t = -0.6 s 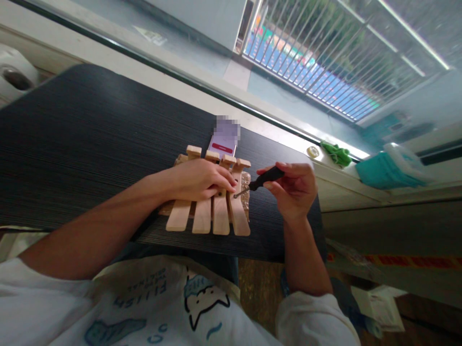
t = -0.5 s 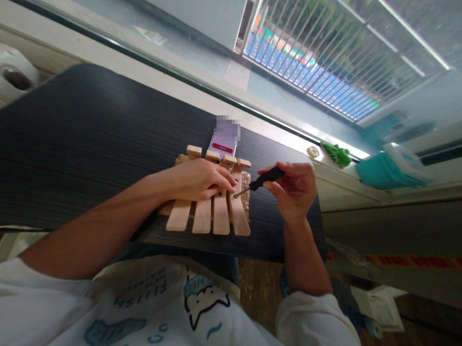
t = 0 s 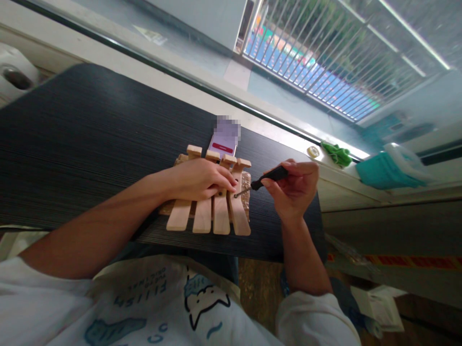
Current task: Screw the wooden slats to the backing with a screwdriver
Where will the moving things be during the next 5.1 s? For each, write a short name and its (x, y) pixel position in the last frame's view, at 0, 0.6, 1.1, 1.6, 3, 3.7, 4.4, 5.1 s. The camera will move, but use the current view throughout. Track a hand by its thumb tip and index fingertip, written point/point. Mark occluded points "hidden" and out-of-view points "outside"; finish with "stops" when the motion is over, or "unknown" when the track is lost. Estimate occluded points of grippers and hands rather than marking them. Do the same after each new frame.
right hand: (262, 181)/(281, 169) (261, 184)/(281, 167) (270, 184)/(271, 172) (265, 187)/(274, 173) (261, 180)/(281, 172) (257, 183)/(280, 169) (268, 185)/(276, 175) (269, 188)/(272, 168)

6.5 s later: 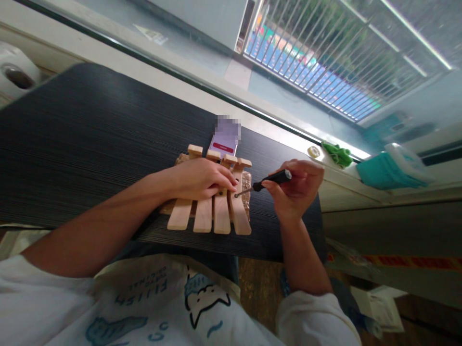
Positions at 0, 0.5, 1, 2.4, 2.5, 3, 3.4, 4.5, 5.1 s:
right hand: (262, 182)/(285, 168) (272, 188)/(282, 170) (269, 185)/(277, 172) (263, 182)/(277, 169) (262, 180)/(277, 168) (261, 179)/(281, 167) (271, 184)/(277, 168) (264, 183)/(278, 171) (261, 180)/(284, 171)

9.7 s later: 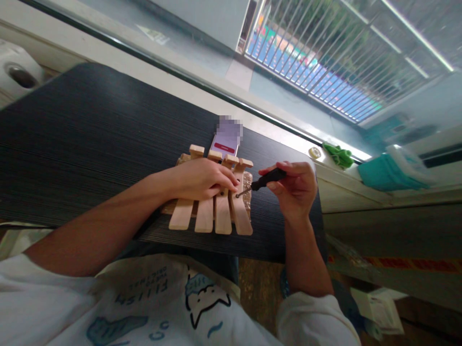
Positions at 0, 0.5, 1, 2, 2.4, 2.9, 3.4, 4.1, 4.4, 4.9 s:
right hand: (266, 185)/(279, 168) (262, 184)/(281, 170) (262, 180)/(284, 166) (268, 187)/(279, 170) (263, 185)/(278, 169) (263, 179)/(281, 168) (260, 187)/(275, 169) (270, 188)/(282, 173) (267, 188)/(283, 174) (266, 185)/(287, 174)

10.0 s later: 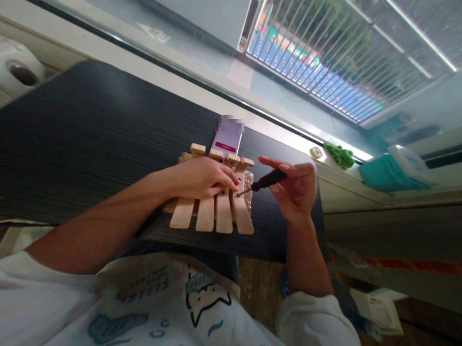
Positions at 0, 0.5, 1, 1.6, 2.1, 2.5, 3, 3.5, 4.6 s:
right hand: (268, 188)/(281, 175) (266, 188)/(280, 171) (265, 185)/(280, 167) (263, 183)/(285, 170) (261, 181)/(290, 167) (268, 188)/(276, 169) (272, 184)/(279, 173) (272, 183)/(276, 165) (265, 180)/(280, 164)

